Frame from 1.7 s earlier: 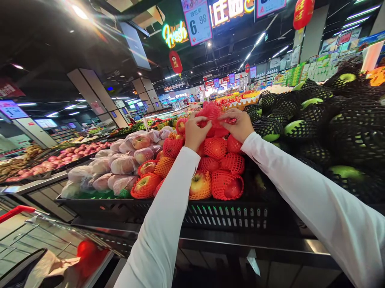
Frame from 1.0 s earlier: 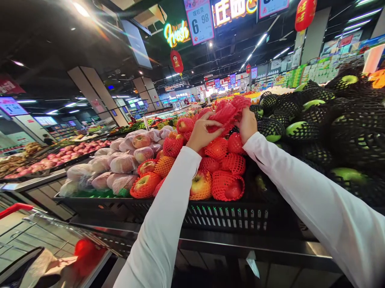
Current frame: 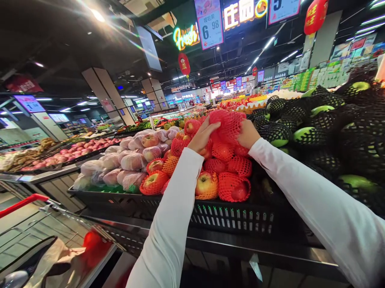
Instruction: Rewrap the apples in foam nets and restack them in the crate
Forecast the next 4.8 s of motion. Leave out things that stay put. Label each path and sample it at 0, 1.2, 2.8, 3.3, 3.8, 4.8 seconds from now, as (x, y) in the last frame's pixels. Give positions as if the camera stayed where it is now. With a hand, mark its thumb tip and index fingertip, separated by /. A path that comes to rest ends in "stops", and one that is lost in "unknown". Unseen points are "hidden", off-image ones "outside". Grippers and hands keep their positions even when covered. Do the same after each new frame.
red-yellow apple: (217, 122) (228, 118) (211, 148) stops
red foam net: (231, 126) (255, 100) hidden hidden (256, 97) (252, 105)
left hand: (220, 121)/(222, 116) (229, 132)/(225, 112) unknown
right hand: (226, 131)/(224, 132) (247, 116)/(243, 110) unknown

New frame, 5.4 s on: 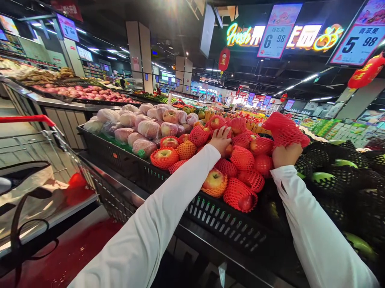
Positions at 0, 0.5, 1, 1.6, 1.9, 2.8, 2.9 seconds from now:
red-yellow apple: (228, 149) (233, 142) (242, 129) (238, 124) stops
red foam net: (286, 130) (287, 130) (292, 128) (287, 126) (269, 132) (269, 131) (261, 135)
left hand: (226, 154)/(230, 143) (229, 154)/(232, 135) (241, 141)/(242, 116) (245, 125)/(237, 116) (242, 125)/(236, 117) (240, 119)/(234, 120) (238, 119)/(235, 119)
right hand: (279, 143)/(279, 143) (279, 144)/(279, 140) (281, 142)/(279, 138) (278, 139)/(279, 140) (268, 144)/(267, 146) (263, 145)/(265, 143) (256, 148)/(257, 148)

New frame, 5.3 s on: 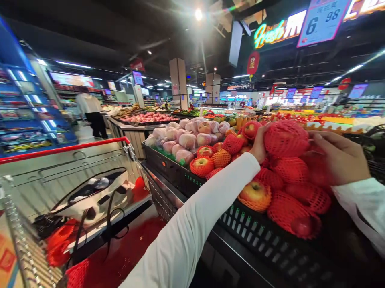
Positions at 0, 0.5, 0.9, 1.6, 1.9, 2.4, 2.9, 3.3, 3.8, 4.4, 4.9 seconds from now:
red-yellow apple: hidden (300, 140) (300, 140) (318, 150) (317, 150) (319, 150) hidden hidden hidden hidden hidden
red foam net: hidden (311, 141) (309, 142) (319, 148) (318, 148) (319, 148) hidden hidden hidden hidden hidden
red-yellow apple: hidden hidden hidden (260, 144) (254, 136) (258, 134) (307, 143) (306, 141) (307, 141) (304, 147) (328, 143)
red foam net: hidden hidden hidden hidden hidden hidden (311, 127) (306, 124) (322, 122) (315, 134) (330, 132)
right hand: (310, 136)/(305, 134) (290, 153)/(315, 119) (292, 152)/(320, 118) (299, 147)/(309, 128) (300, 147)/(309, 129) (302, 146)/(311, 129) (333, 134)/(316, 126) (329, 134)/(317, 129) (300, 148)/(327, 118) (286, 156)/(322, 123) (301, 147)/(360, 111)

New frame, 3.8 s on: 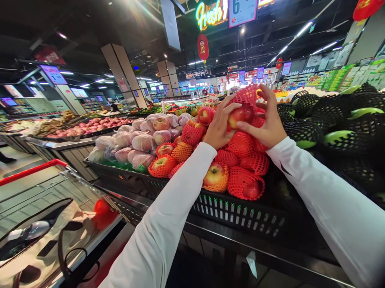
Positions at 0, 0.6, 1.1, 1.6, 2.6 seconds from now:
red-yellow apple: (241, 117) (242, 122) (255, 115) (200, 105) (222, 125)
red foam net: (248, 97) (248, 108) (255, 105) (251, 126) (250, 124)
left hand: (242, 125)/(242, 105) (230, 113)/(235, 108) (247, 131)/(244, 102) (215, 112)/(195, 97) (226, 126)/(227, 126)
right hand: (237, 124)/(252, 93) (232, 134)/(250, 97) (239, 123)/(269, 82) (251, 111)/(273, 81) (242, 127)/(246, 117)

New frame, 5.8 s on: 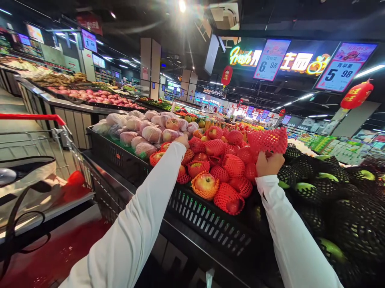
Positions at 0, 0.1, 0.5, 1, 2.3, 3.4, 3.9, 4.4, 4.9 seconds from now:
red-yellow apple: hidden hidden (220, 115) (228, 130) (236, 146) (235, 143) (235, 144) (232, 142) (231, 144)
red foam net: (268, 142) (268, 141) (261, 143) (245, 145) (244, 146) (237, 141) (238, 142) (236, 140) (232, 144)
right hand: (260, 151)/(261, 154) (260, 151)/(261, 154) (258, 151)/(260, 154) (245, 156)/(248, 156) (239, 157)/(247, 145) (238, 155)/(241, 148) (239, 152)/(242, 154) (245, 150)/(241, 150) (242, 152)/(243, 151)

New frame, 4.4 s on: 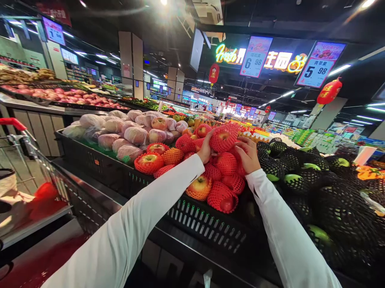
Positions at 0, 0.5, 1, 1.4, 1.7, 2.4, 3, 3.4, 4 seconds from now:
red-yellow apple: (223, 139) (221, 141) (228, 140) (235, 141) (237, 143) (244, 141) (235, 143) (219, 130) (170, 133)
red foam net: (226, 137) (222, 141) (228, 139) (234, 139) (236, 143) (244, 140) (235, 142) (221, 130) (171, 131)
left hand: (213, 128)/(222, 139) (209, 130)/(221, 134) (219, 129)/(227, 133) (227, 135)/(229, 137) (233, 141)/(229, 138) (231, 140)/(225, 144) (231, 145)/(232, 138) (224, 139)/(213, 121) (178, 138)/(161, 129)
right hand: (235, 147)/(232, 147) (233, 149)/(233, 148) (224, 154)/(235, 130) (229, 151)/(245, 129) (227, 151)/(242, 134) (233, 146)/(254, 136) (227, 151)/(244, 134) (226, 149)/(243, 128) (228, 147)/(245, 128)

